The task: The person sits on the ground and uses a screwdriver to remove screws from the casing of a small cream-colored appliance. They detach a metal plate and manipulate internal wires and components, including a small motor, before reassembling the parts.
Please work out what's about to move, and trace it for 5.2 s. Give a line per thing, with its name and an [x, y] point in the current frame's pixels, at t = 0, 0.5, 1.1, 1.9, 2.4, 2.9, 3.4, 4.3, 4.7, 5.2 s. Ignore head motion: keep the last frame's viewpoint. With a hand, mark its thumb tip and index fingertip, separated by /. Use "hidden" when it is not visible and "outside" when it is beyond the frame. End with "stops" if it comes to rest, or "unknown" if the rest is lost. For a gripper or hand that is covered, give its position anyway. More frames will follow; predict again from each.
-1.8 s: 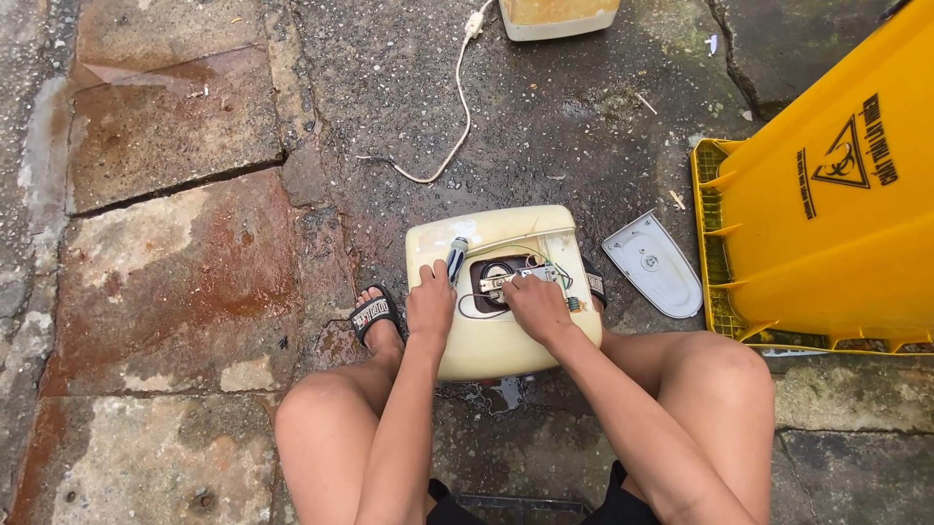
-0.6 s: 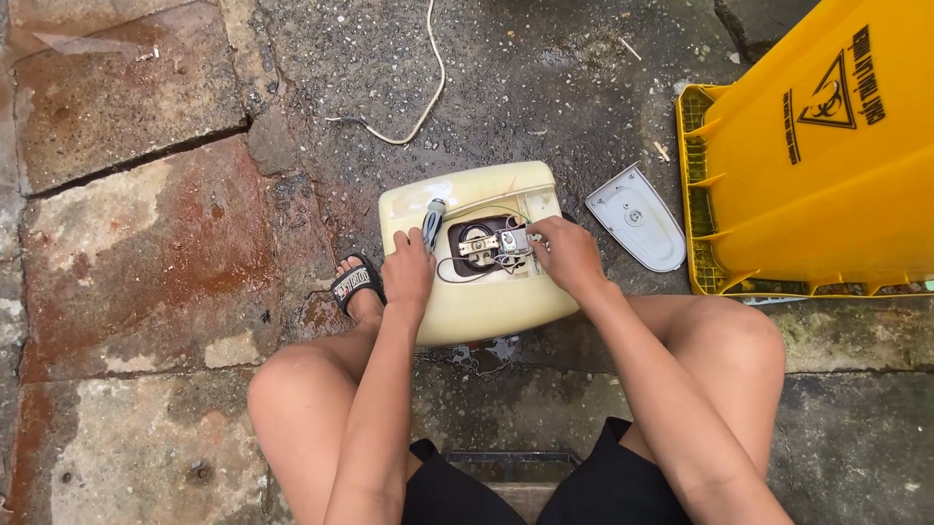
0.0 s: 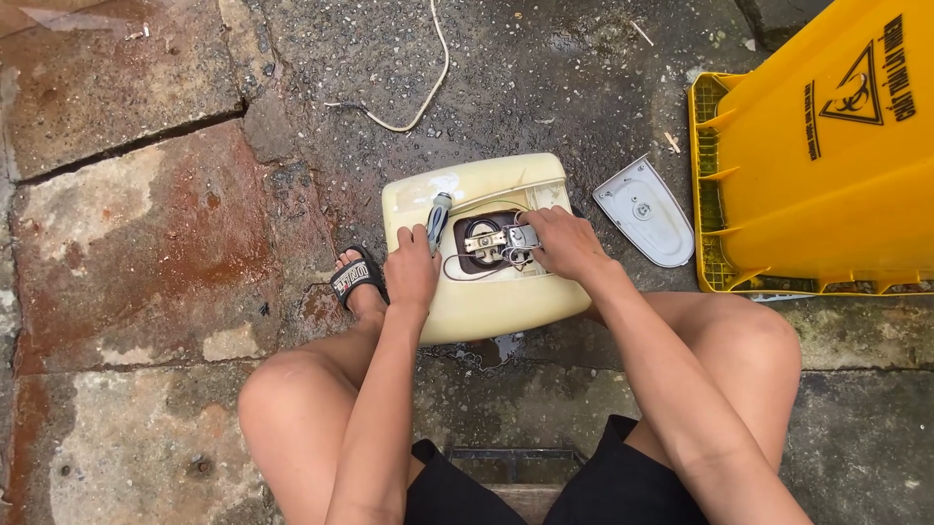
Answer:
gray and black screwdriver: [436, 217] [439, 219] [445, 214] [452, 221] [453, 220] [454, 220] [450, 221] [454, 238] [458, 235] [459, 228]
gray metal component with wires: [521, 238] [523, 233] [517, 244] [517, 251] [519, 247] [515, 247] [521, 215] [552, 249] [546, 292] [550, 285]
left hand: [435, 252]/[421, 245] [436, 253]/[422, 246] [458, 243]/[447, 223] [476, 245]/[465, 239] [476, 244]/[464, 239] [477, 245]/[465, 240] [476, 246]/[464, 240] [453, 256]/[456, 245] [462, 265]/[466, 258] [462, 248]/[466, 250]
right hand: [537, 250]/[525, 221] [535, 243]/[530, 220] [508, 227]/[508, 230] [504, 217]/[502, 221] [500, 219]/[505, 221] [495, 214]/[494, 218] [505, 195]/[510, 197] [541, 210]/[547, 221] [539, 258]/[547, 265] [538, 258]/[546, 262]

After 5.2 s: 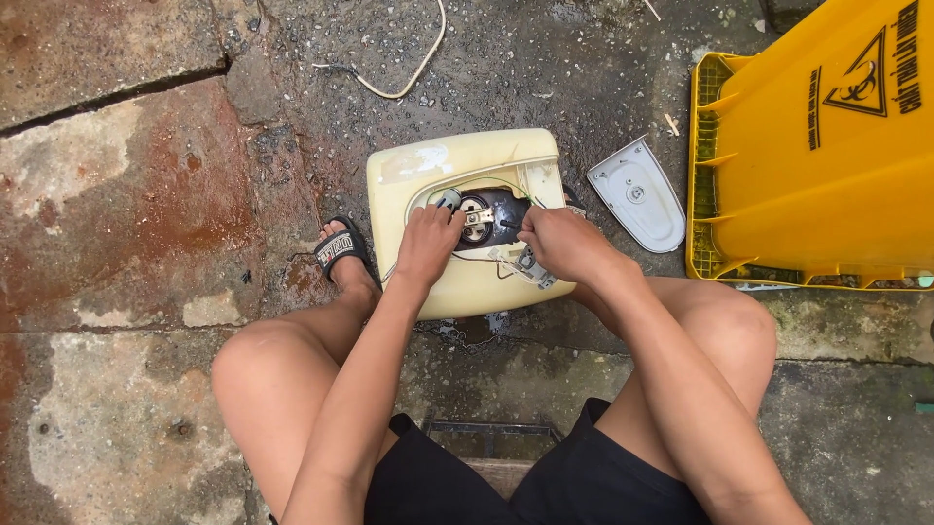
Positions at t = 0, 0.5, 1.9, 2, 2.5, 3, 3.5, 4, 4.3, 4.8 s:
gray metal component with wires: [536, 265] [511, 173] [407, 157] [408, 163] [426, 167] [419, 157] [419, 155] [417, 154] [412, 148] [461, 125]
left hand: [449, 224]/[453, 226] [461, 184]/[425, 139] [403, 150]/[451, 126] [401, 154]/[451, 130] [388, 149]/[426, 131] [377, 141]/[385, 112] [380, 142]/[388, 117] [377, 141]/[383, 117] [401, 148]/[381, 113] [472, 145]/[436, 141]
right hand: [525, 237]/[533, 242] [548, 138]/[544, 141] [511, 121]/[509, 73] [507, 129]/[512, 85] [488, 131]/[473, 123] [475, 161]/[473, 134] [467, 160]/[472, 118] [463, 147]/[468, 98] [517, 91]/[507, 124] [483, 178]/[499, 130]

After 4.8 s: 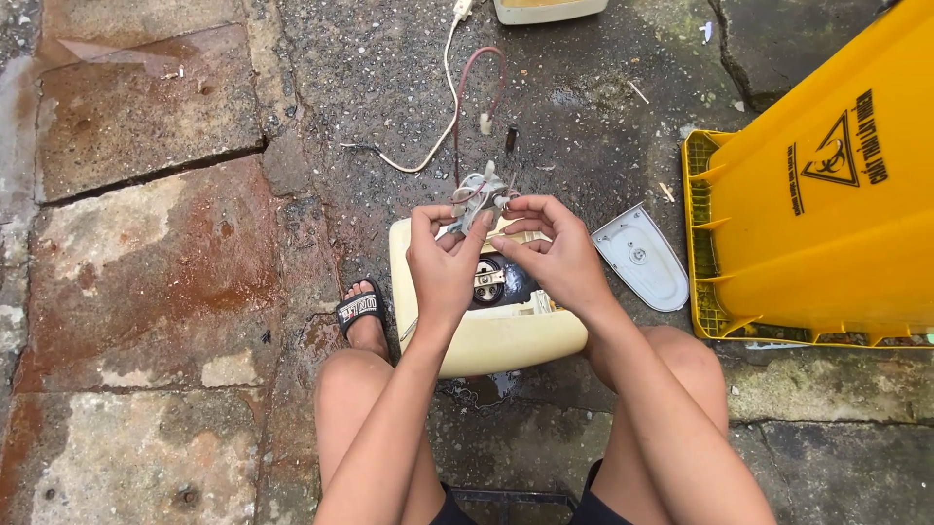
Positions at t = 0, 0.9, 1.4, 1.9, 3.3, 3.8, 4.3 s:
gray and black screwdriver: [457, 270] [457, 270] [457, 270] [456, 273] [572, 244] [571, 262] [562, 257]
gray metal component with wires: [479, 201] [715, 207] [663, 285] [668, 279] stops
left hand: [488, 218]/[456, 215] [553, 259]/[537, 218] [501, 268]/[495, 238] [449, 283]/[441, 265] [558, 271]/[565, 257] [561, 284]/[566, 262] [550, 285]/[560, 263]
right hand: [498, 246]/[511, 205] [704, 236]/[736, 212] [652, 297]/[673, 288] [670, 313]/[674, 301] [572, 239]/[572, 222] [566, 260]/[576, 243] [548, 252]/[588, 247]

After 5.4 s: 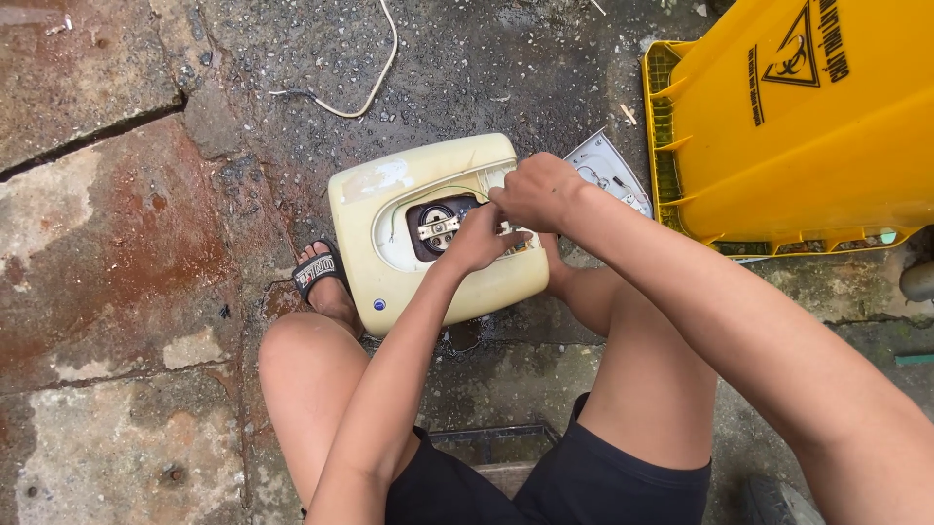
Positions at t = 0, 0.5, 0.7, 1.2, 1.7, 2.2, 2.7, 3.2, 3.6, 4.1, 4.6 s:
left hand: [522, 237]/[518, 208] [524, 229]/[509, 218] [532, 211]/[510, 212] [521, 223]/[501, 220] [506, 220]/[500, 218] [524, 224]/[506, 211] [531, 221]/[509, 214] [529, 214]/[514, 202] [520, 218]/[516, 207] [529, 215]/[511, 205] [526, 209]/[503, 218]
right hand: [510, 208]/[514, 200] [497, 209]/[523, 178] [501, 207]/[517, 191] [501, 228]/[506, 191] [509, 202]/[504, 204] [507, 201]/[512, 196] [511, 199]/[529, 190] [517, 214]/[517, 172] [509, 206]/[511, 198] [505, 201]/[511, 195] [497, 188]/[514, 185]

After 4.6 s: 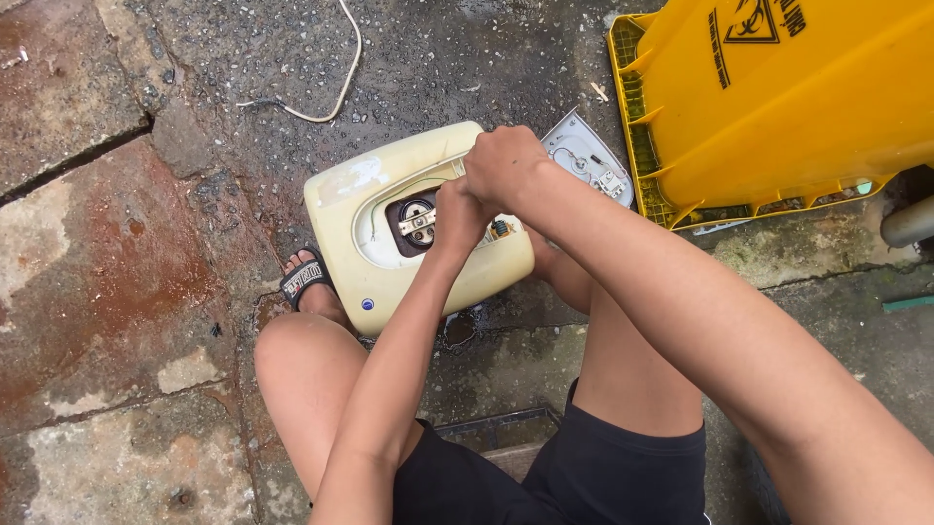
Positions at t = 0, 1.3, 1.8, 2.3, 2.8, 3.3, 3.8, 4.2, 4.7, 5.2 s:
left hand: [504, 192]/[481, 203] [508, 206]/[494, 178] [498, 208]/[492, 189] [502, 203]/[492, 184] [501, 206]/[498, 175] [493, 207]/[494, 185] [501, 197]/[491, 191] [504, 197]/[494, 187] [508, 189]/[492, 183] [503, 195]/[477, 186]
right hand: [472, 174]/[489, 169] [499, 180]/[490, 166] [487, 185]/[483, 174] [490, 179]/[486, 170] [494, 174]/[490, 173] [494, 177]/[480, 168] [487, 177]/[494, 158] [498, 179]/[486, 164] [459, 147]/[463, 101] [496, 232]/[498, 221]

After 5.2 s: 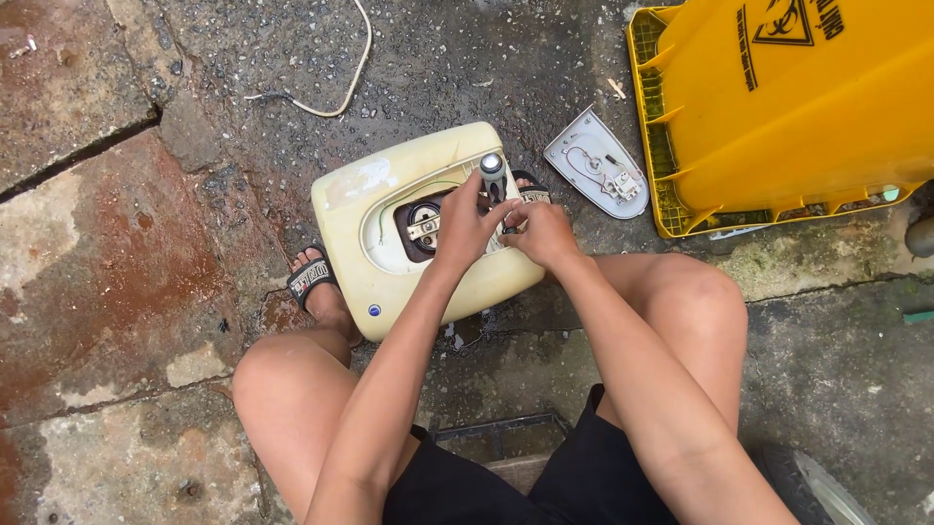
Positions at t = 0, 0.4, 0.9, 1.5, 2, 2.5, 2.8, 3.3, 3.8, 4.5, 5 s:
gray and black screwdriver: [493, 178] [499, 178] [451, 146] [376, 172] [349, 194] [371, 172] [404, 175] [505, 182] [509, 173] [515, 176] [517, 173]
left hand: [517, 203]/[491, 193] [528, 189]/[488, 188] [494, 148]/[453, 158] [428, 168]/[387, 183] [401, 194]/[362, 205] [422, 180]/[383, 188] [443, 190]/[402, 181] [522, 202]/[504, 188] stops
right hand: [508, 237]/[510, 226] [506, 236]/[509, 232] [503, 233]/[504, 231] [503, 231]/[505, 231] [583, 220]/[583, 221] [584, 177]/[589, 175] [550, 172]/[547, 168] [514, 185]/[503, 145] [511, 182]/[513, 161] [519, 185]/[529, 158] [523, 184]/[530, 162]

